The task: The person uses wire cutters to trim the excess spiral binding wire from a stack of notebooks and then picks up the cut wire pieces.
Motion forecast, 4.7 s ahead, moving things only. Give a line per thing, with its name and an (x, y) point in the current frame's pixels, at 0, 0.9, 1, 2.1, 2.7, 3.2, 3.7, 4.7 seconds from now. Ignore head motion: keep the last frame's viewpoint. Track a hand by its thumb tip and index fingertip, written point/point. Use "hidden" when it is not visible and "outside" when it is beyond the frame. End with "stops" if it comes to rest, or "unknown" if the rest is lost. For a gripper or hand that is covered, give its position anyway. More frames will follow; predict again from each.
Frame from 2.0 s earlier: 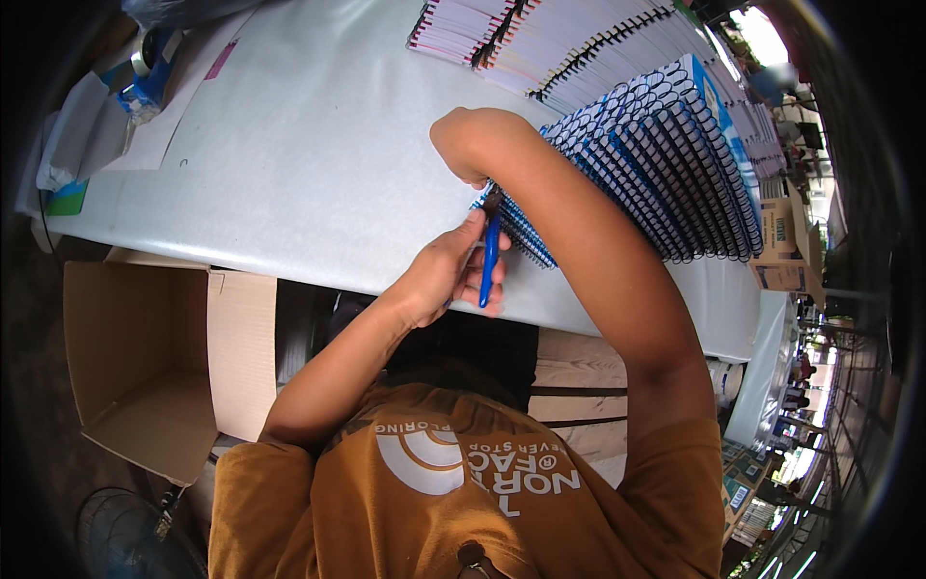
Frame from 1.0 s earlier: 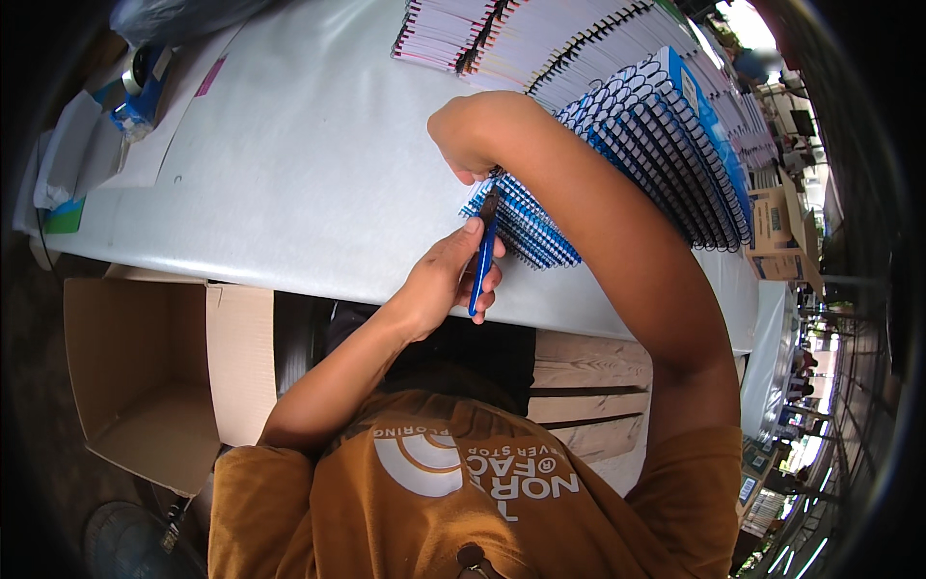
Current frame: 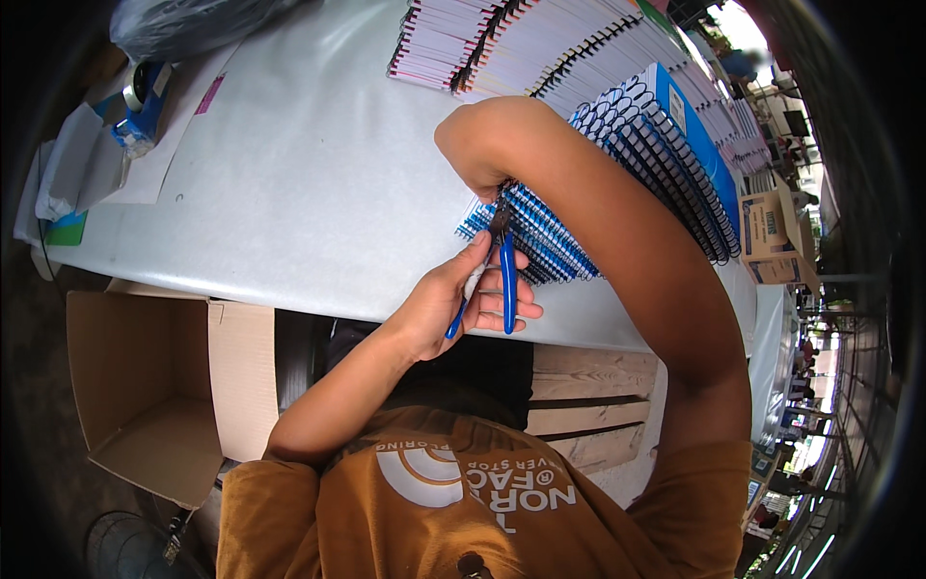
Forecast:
blue-handled wire cutters: (498, 258) (495, 252) (503, 258) (481, 261) (474, 247) (472, 245) (470, 266) (466, 271)
left hand: (474, 231)/(523, 264) (477, 227)/(517, 266) (483, 222)/(524, 263) (466, 234)/(508, 263) (474, 243)/(477, 263) (484, 253)/(458, 248) (450, 239)/(498, 268) (454, 247)/(490, 279)

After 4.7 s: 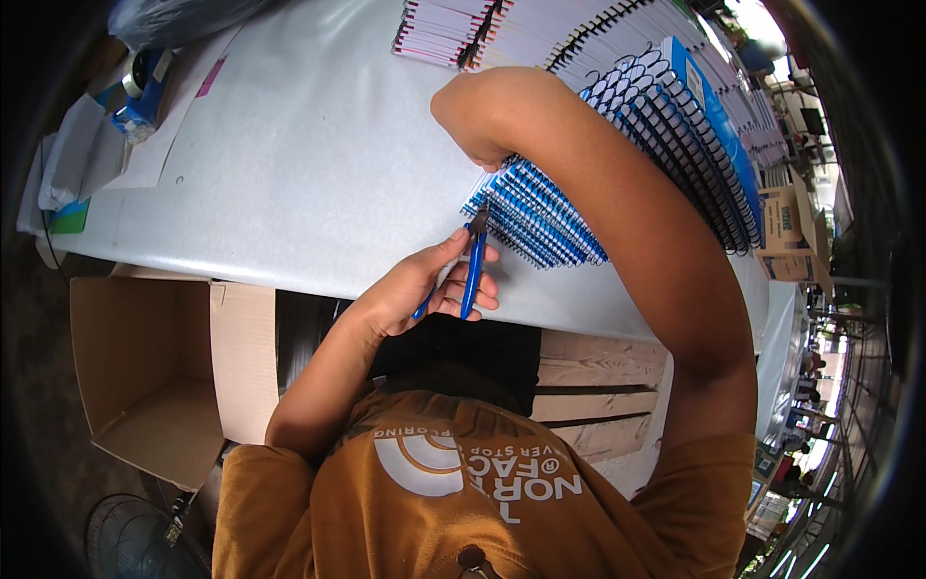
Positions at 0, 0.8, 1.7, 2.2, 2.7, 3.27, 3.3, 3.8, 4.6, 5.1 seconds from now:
blue-handled wire cutters: (470, 252) (468, 244) (460, 231) (461, 231) (455, 232) (455, 259) (453, 259) (441, 252) (439, 258) (449, 230)
left hand: (457, 226)/(495, 261) (458, 217)/(487, 253) (472, 235)/(446, 245) (463, 232)/(466, 262) (466, 232)/(456, 255) (461, 228)/(456, 263) (461, 226)/(465, 265) (435, 216)/(469, 258) (457, 226)/(450, 266) (457, 242)/(425, 242)
right hand: (507, 155)/(493, 144) (506, 156)/(492, 140) (505, 156)/(490, 138) (505, 156)/(488, 142) (505, 153)/(487, 138) (506, 149)/(492, 135) (509, 148)/(495, 134) (503, 147)/(489, 130) (493, 142)/(482, 131) (490, 150)/(476, 136)

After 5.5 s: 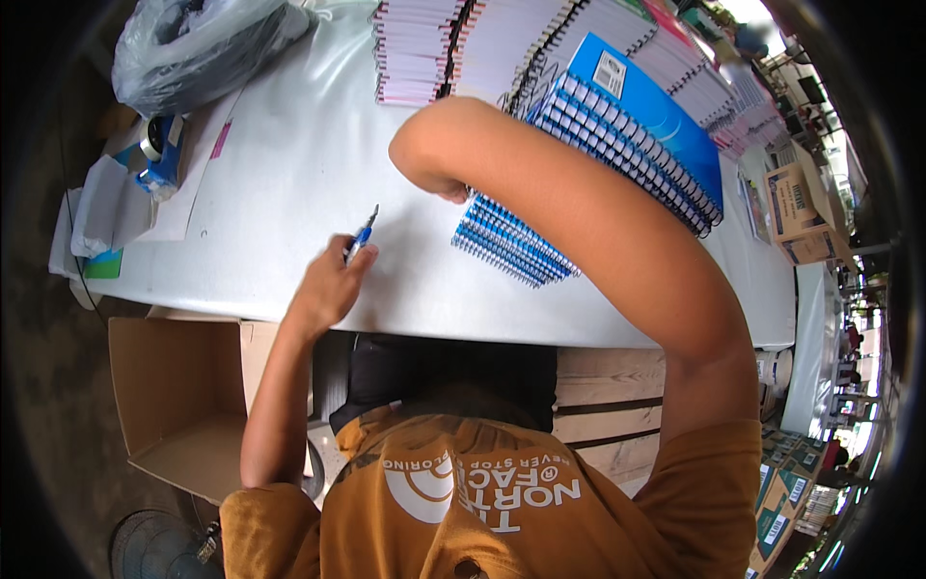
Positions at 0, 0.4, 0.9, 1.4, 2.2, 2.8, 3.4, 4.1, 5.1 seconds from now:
blue-handled wire cutters: (360, 239) (456, 269) (460, 267) (463, 269) (474, 267) (463, 259) (479, 243) (477, 244) (519, 245)
left hand: (375, 247)/(372, 258) (457, 243)/(506, 272) (460, 240)/(511, 273) (463, 236)/(512, 278) (471, 236)/(529, 272) (448, 234)/(512, 271) (457, 211)/(519, 254) (457, 222)/(520, 264) (483, 213)/(554, 252)
right hand: (468, 189)/(454, 174) (478, 191)/(469, 184) (483, 186)/(470, 177) (491, 183)/(477, 184) (498, 179)/(482, 157) (492, 171)/(479, 168) (492, 170)/(476, 168) (485, 157)/(474, 157) (502, 134)/(495, 122)

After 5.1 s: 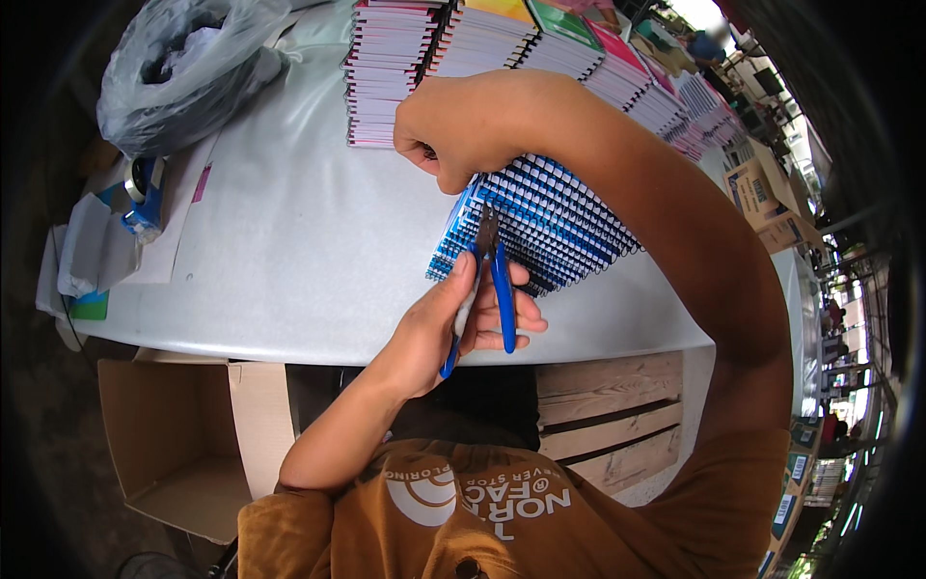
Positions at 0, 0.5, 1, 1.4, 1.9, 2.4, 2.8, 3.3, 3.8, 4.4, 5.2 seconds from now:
blue-handled wire cutters: (483, 272) (486, 266) (478, 246) (477, 245) (470, 239) (460, 242) (456, 236) (312, 257) (301, 277) (301, 277) (315, 274)
bunch of black wire clippings: hidden hidden hidden (456, 174) (430, 165) (422, 165) (414, 164) (653, 87) (497, 345) (325, 268) hidden
small black wire coil: (373, 237) (373, 237) (373, 237) (373, 237) (373, 237) (373, 237) (373, 237) (373, 237) (457, 320) hidden hidden
left hand: (453, 247)/(519, 276) (452, 227)/(517, 261) (453, 216)/(526, 245) (446, 211)/(521, 241) (447, 207)/(537, 236) (431, 209)/(528, 248) (430, 199)/(524, 241) (335, 269)/(305, 248) (440, 303)/(456, 306) (302, 249)/(321, 232) (335, 295)/(300, 266)
right hand: (465, 175)/(458, 164) (462, 171)/(455, 160) (454, 166)/(445, 152) (451, 162)/(441, 146) (418, 156)/(418, 144) (406, 157)/(407, 144) (398, 154)/(403, 141) (547, 167)/(549, 128) (462, 344)/(473, 332) (361, 324)/(366, 316) (589, 545)/(560, 546)

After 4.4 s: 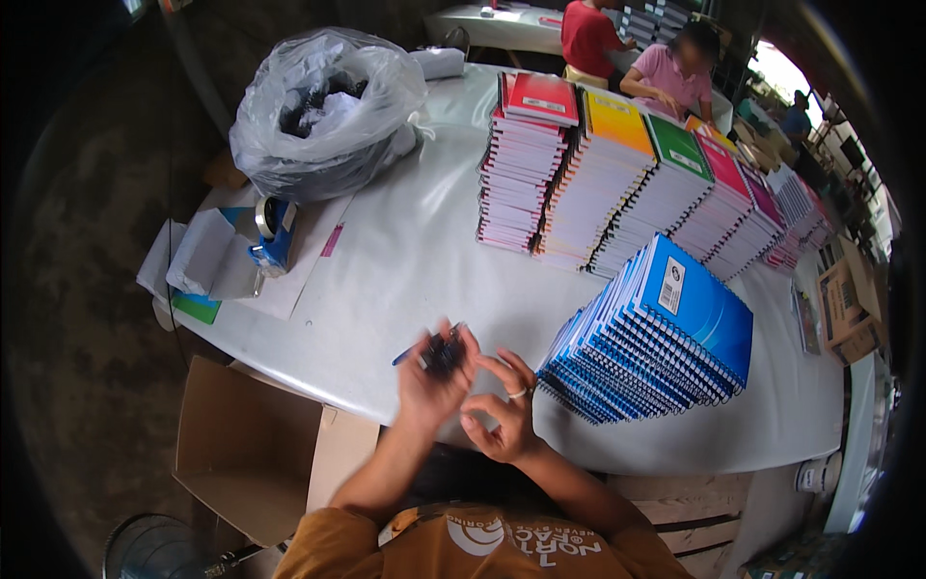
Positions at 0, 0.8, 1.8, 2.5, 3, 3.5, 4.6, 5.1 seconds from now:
blue-handled wire cutters: (407, 355) (426, 350) (575, 350) (566, 355) (560, 369) (559, 380) (553, 369) (548, 395)
left hand: (423, 333)/(444, 324) (442, 375)/(416, 342) (607, 371)/(587, 345) (588, 372)/(582, 370) (534, 351)/(592, 389) (544, 357)/(602, 397) (571, 385)/(552, 379) (531, 376)/(584, 400)
right hand: (465, 415)/(471, 408) outside (657, 344)/(673, 325) (652, 350)/(670, 329) (652, 354)/(673, 327) (646, 357)/(672, 322) (638, 376)/(663, 314) (635, 379)/(662, 310)

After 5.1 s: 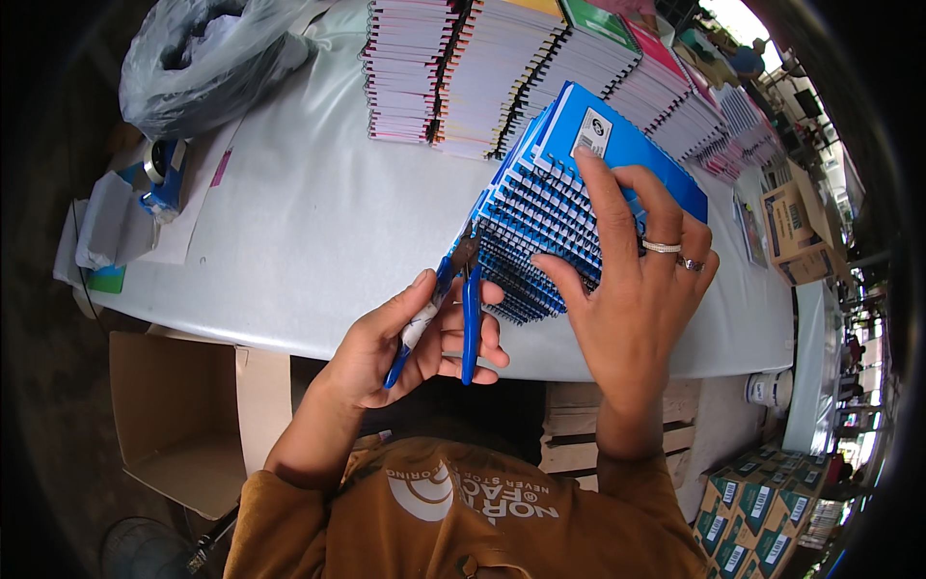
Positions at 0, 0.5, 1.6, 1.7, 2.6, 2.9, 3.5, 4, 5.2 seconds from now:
left hand: (418, 265)/(495, 293) (462, 291)/(470, 279) (463, 287)/(443, 272) (453, 287)/(451, 281) (461, 303)/(454, 284) (429, 282)/(474, 309) (426, 280)/(477, 308) (421, 287)/(475, 305) (453, 299)/(432, 274)
right hand: (557, 263)/(580, 165) (550, 273)/(578, 167) (542, 285)/(564, 173) (539, 287)/(561, 176) (535, 287)/(555, 180) (539, 283)/(558, 180) (541, 284)/(558, 182) (541, 283)/(558, 183) (540, 286)/(563, 177)

